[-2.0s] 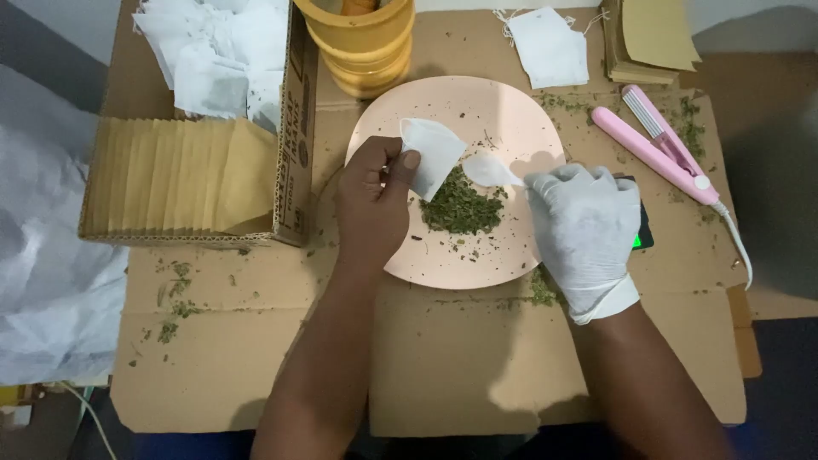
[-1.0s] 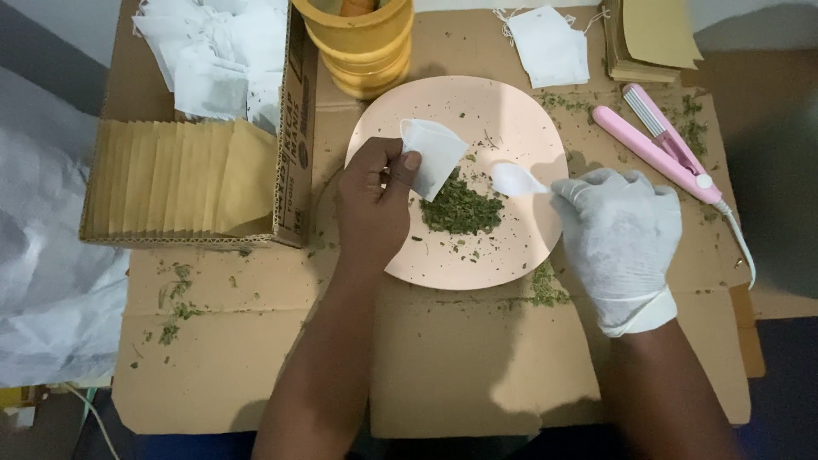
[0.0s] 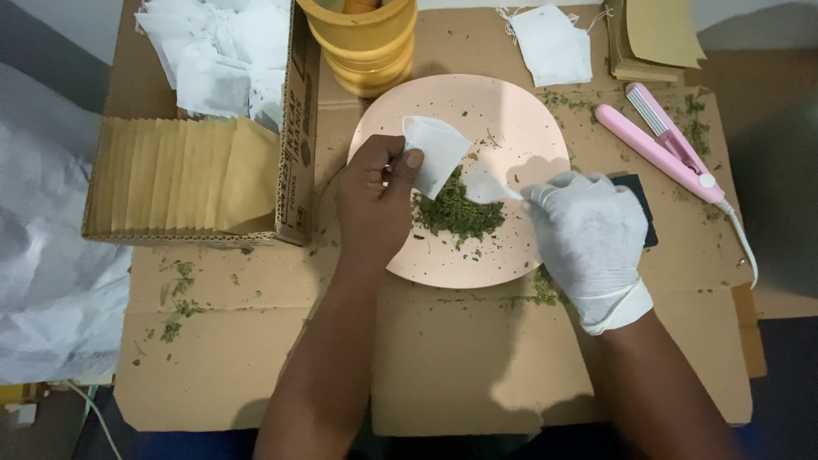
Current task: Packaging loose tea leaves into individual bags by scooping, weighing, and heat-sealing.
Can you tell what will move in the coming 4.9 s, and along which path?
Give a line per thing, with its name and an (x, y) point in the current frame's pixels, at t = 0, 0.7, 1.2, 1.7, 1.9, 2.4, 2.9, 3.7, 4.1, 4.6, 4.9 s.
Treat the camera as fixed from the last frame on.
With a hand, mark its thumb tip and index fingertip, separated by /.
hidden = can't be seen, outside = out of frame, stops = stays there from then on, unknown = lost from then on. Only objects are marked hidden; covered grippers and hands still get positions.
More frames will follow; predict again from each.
white filter tea bag: (437, 153) (437, 153) (447, 162) (469, 174) (468, 174) (470, 174) (465, 169) (487, 179) (491, 178) (467, 162) (460, 157)
white plastic spoon: (500, 190) (501, 194) (554, 148) (534, 138) (534, 138) (531, 141) (546, 132) hidden hidden (496, 201) (496, 201)
left hand: (408, 147)/(414, 158) (410, 148)/(414, 155) (423, 159)/(426, 164) (443, 174)/(447, 182) (443, 173)/(448, 175) (444, 172)/(448, 179) (441, 166)/(440, 180) (475, 181)/(472, 180) (499, 199)/(488, 178) (479, 186)/(465, 177) (474, 181)/(460, 174)
right hand: (530, 202)/(530, 205) (535, 206)/(532, 200) (583, 163)/(591, 146) (560, 154)/(573, 136) (560, 154)/(573, 149) (563, 150)/(570, 156) (576, 157)/(584, 134) (498, 205)/(497, 184) (508, 200)/(510, 181) (713, 194)/(686, 175) (691, 223)/(639, 194)

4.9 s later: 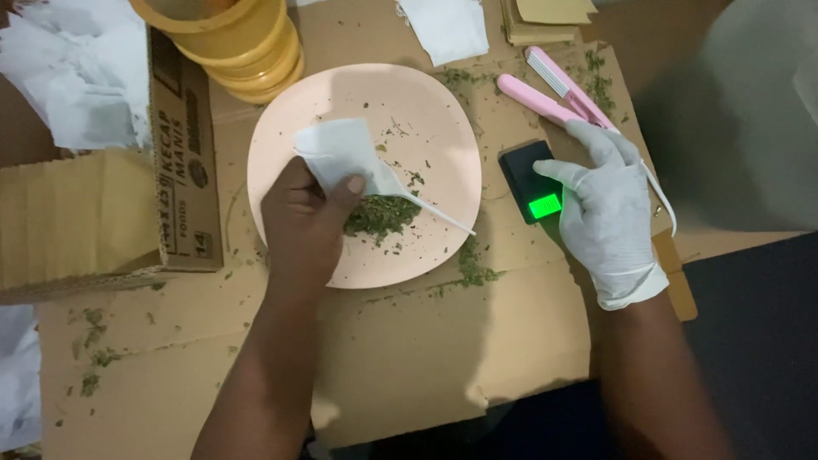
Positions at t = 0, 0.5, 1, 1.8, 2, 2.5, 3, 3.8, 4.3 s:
left hand: (360, 178)/(348, 173) (366, 181)/(352, 175) (363, 181)/(350, 170) (361, 181)/(348, 168) (363, 181)/(347, 178) (362, 181)/(350, 172) (363, 182)/(350, 171) (373, 188)/(356, 176) (374, 191)/(359, 176)
right hand: (592, 184)/(538, 163) (582, 184)/(539, 167) (580, 187)/(541, 167) (555, 203)/(587, 134) (516, 226)/(564, 142) (515, 218)/(563, 144) (517, 218)/(563, 145) (588, 182)/(611, 129) (575, 193)/(584, 148)

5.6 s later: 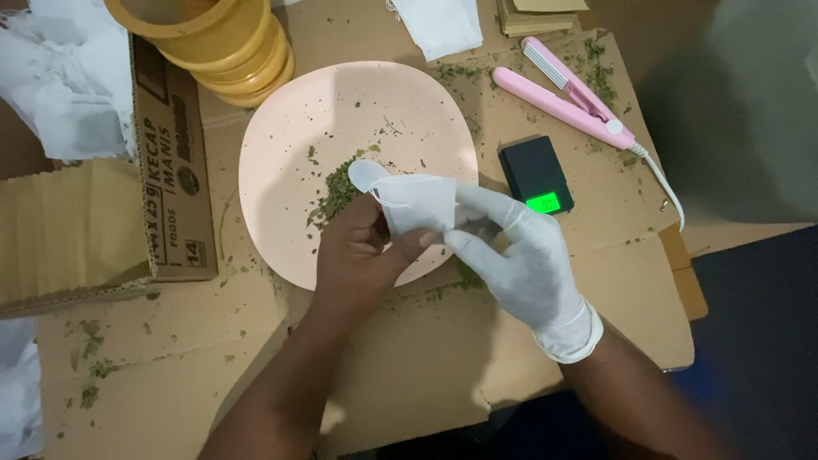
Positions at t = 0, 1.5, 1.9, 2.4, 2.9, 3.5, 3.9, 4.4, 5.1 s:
white filter tea bag: (417, 208) (534, 153) stops
left hand: (431, 233)/(423, 209) (382, 204)/(377, 177) stops
right hand: (452, 234)/(446, 189) (572, 163)/(561, 120) (596, 147)/(580, 123) (596, 148)/(580, 123) (596, 150)/(577, 124) (595, 148)/(577, 124) (595, 151)/(576, 125) (587, 126)/(587, 105) (556, 135)/(544, 119)

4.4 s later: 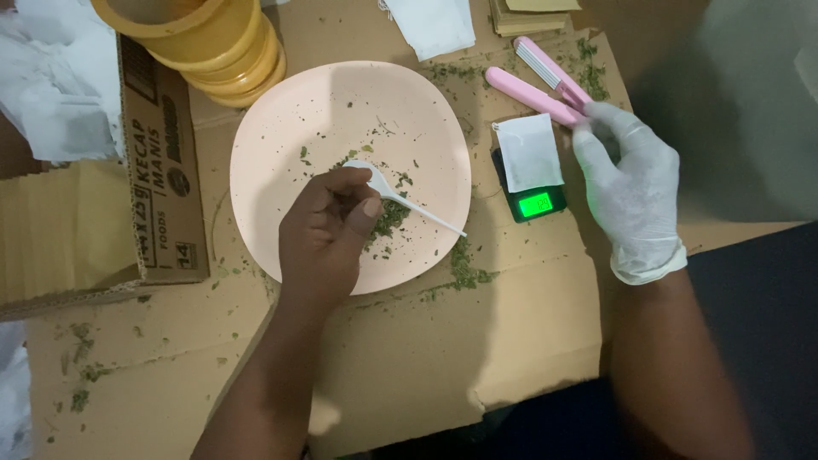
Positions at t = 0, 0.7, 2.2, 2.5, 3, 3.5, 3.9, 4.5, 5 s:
white filter tea bag: (529, 152) (526, 154) (410, 204) (417, 219) (409, 216) (413, 219) (388, 213) (354, 204) (352, 199)
left hand: (375, 204)/(368, 178) (373, 206)/(370, 178) (404, 244)/(416, 212) (397, 214)/(385, 191) (387, 215)/(379, 201) (396, 225)/(397, 214) (369, 207)/(371, 197) (332, 188)/(336, 184) (325, 189)/(328, 177)
right hand: (580, 126)/(581, 105) (550, 135)/(538, 118) (427, 229)/(406, 193) (418, 238)/(415, 207) (445, 214)/(454, 149) (442, 216)/(427, 208) (437, 220)/(430, 212) (445, 218)/(433, 211) (583, 126)/(595, 99)

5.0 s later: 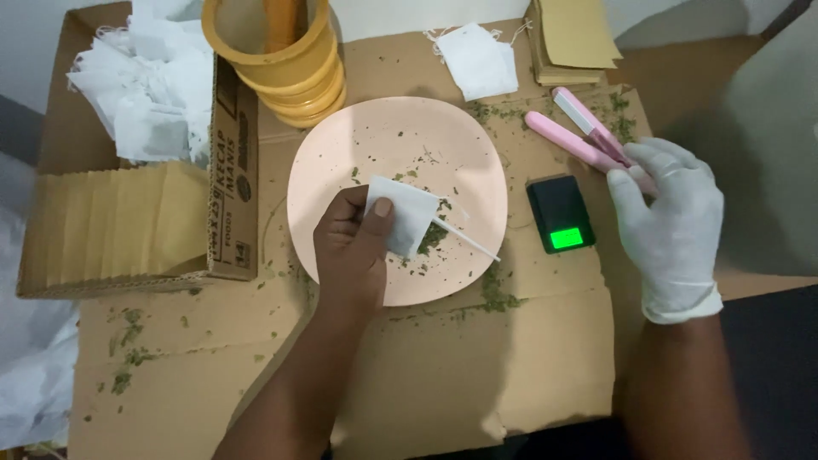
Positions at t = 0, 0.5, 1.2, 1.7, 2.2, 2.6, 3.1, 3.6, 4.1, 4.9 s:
white filter tea bag: (403, 216) (410, 219) (421, 221) (427, 233) (429, 237) (431, 238) (431, 239) (434, 236) (440, 224) (471, 193)
pink heat sealer iron: (596, 143) (594, 141) (525, 190) (474, 231) (472, 227) (476, 226) (476, 227) (479, 225) (492, 218) (528, 197)
left hand: (382, 205)/(384, 195) (394, 205)/(397, 198) (403, 208)/(411, 208) (416, 219)/(421, 213) (415, 220)/(418, 211) (414, 220)/(419, 204) (416, 222)/(418, 211) (418, 224)/(420, 207) (434, 233)/(421, 208) (402, 211)/(399, 191)
right hand: (617, 169)/(629, 147) (600, 168)/(604, 132) (524, 218)/(513, 189) (479, 249)/(487, 194) (477, 247)/(486, 201) (480, 244)/(488, 207) (479, 248)/(488, 209) (481, 242)/(495, 207) (497, 232)/(503, 197) (535, 213)/(536, 187)

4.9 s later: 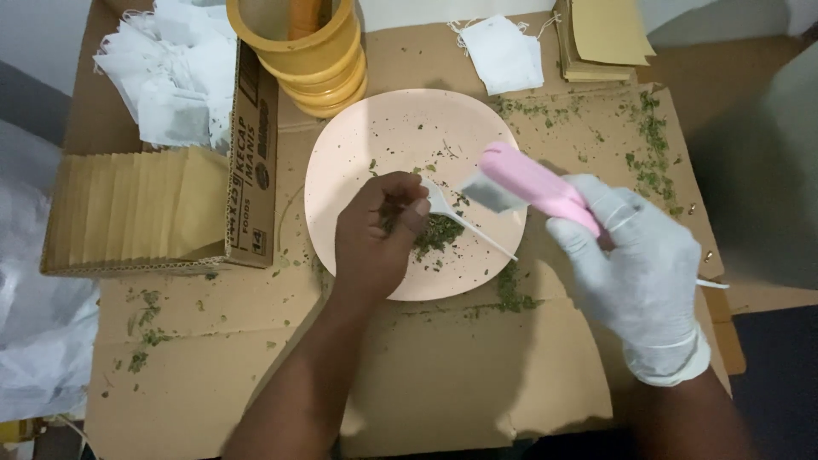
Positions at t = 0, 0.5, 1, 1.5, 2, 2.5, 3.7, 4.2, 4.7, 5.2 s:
white filter tea bag: (493, 189) (536, 162) (538, 164) (533, 167) (531, 168) (529, 170) stops
pink heat sealer iron: (557, 195) (595, 173) (598, 173) (594, 174) (589, 176) (589, 177) stops
right hand: (559, 212)/(561, 185) (593, 195)/(610, 174) (598, 195)/(612, 174) (597, 196)/(607, 175) (591, 200)/(611, 165) stops

